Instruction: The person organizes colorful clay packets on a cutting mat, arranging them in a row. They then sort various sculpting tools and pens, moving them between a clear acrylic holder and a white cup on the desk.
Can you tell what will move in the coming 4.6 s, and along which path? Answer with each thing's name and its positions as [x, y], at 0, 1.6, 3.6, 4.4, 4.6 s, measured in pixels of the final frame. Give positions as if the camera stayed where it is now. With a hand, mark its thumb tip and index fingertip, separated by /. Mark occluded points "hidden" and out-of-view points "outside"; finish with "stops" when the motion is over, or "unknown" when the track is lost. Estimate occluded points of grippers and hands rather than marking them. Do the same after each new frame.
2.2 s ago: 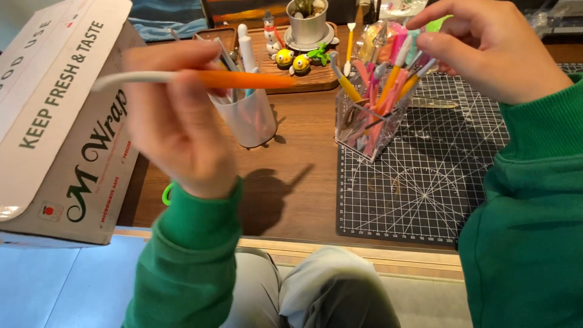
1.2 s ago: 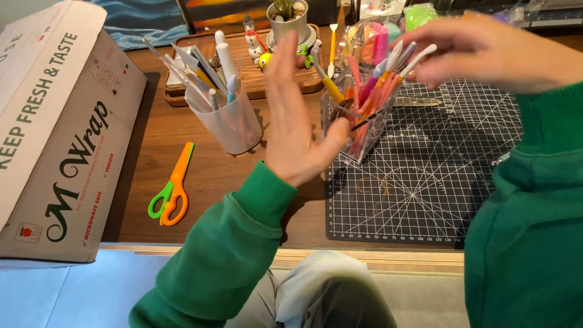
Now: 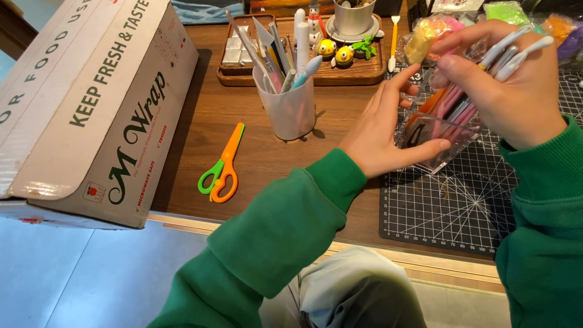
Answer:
bunch of colorful sculpting tools: [474, 82] [475, 88] [461, 92] stops
slim gray tool: hidden hidden hidden outside [270, 11]
right hand: [439, 54]/[438, 49] [465, 41]/[448, 46] outside/[568, 3] [508, 94]/[489, 75] [503, 89]/[505, 77]

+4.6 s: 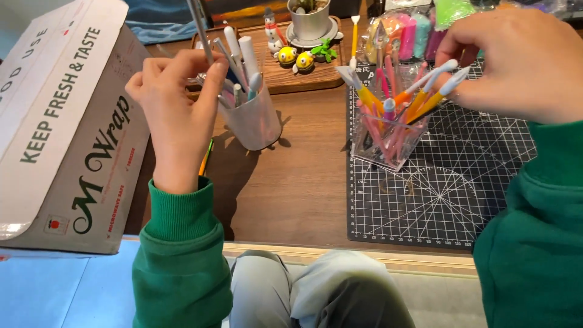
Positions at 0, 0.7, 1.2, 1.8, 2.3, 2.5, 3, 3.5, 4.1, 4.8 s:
slim gray tool: [201, 32] [202, 67] hidden hidden hidden hidden hidden hidden hidden hidden
translucent white cup of pens: [251, 118] [251, 118] [251, 118] [286, 145] [283, 153] [284, 155] [283, 152] [287, 150] stops
thin pink sculpting tool: hidden hidden hidden hidden hidden [288, 141] [351, 155] [361, 189] [459, 101] hidden
left hand: [222, 63]/[218, 64] [213, 92]/[210, 56] [256, 131]/[180, 96] [293, 164]/[266, 104] [293, 171]/[267, 104] [289, 174]/[266, 104] [290, 169]/[269, 103] [293, 169]/[272, 103] [292, 169]/[272, 104] [284, 165]/[270, 105]
right hand: [449, 83]/[450, 71] [431, 67]/[432, 61] [459, 22]/[431, 37] [511, 11]/[476, 28] [294, 138]/[296, 130] [294, 130]/[300, 122] [384, 157]/[402, 163] [393, 193]/[433, 166] [543, 92]/[509, 67] [353, 127]/[349, 124]

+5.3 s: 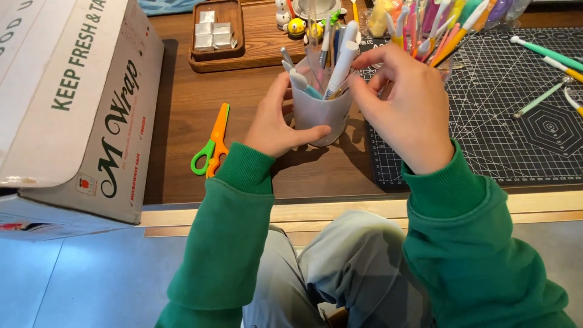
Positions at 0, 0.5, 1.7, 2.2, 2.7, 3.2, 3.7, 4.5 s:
thin pink sculpting tool: hidden [335, 83] [500, 57] [433, 69] hidden hidden hidden hidden
left hand: [328, 129]/[312, 73] [327, 130]/[311, 70] [329, 127]/[312, 70] [330, 127]/[311, 69] [324, 129]/[312, 75] [330, 135]/[308, 85] [298, 112]/[294, 84] [290, 111]/[286, 94]
right hand: [353, 77]/[358, 73] [342, 78]/[340, 82] [566, 42]/[557, 39] [456, 41]/[466, 24] [431, 73]/[418, 74] [338, 119]/[372, 94] [320, 127]/[354, 88] [329, 126]/[356, 74]

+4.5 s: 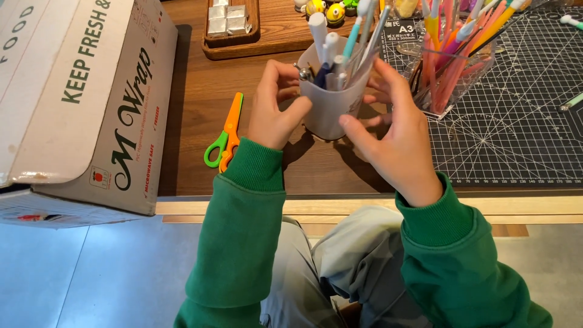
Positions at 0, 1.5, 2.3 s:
left hand: [303, 101]/[300, 83] [331, 102]/[314, 67] [323, 93]/[313, 74]
right hand: [345, 118]/[377, 60] [359, 109]/[376, 86] [327, 125]/[360, 62]

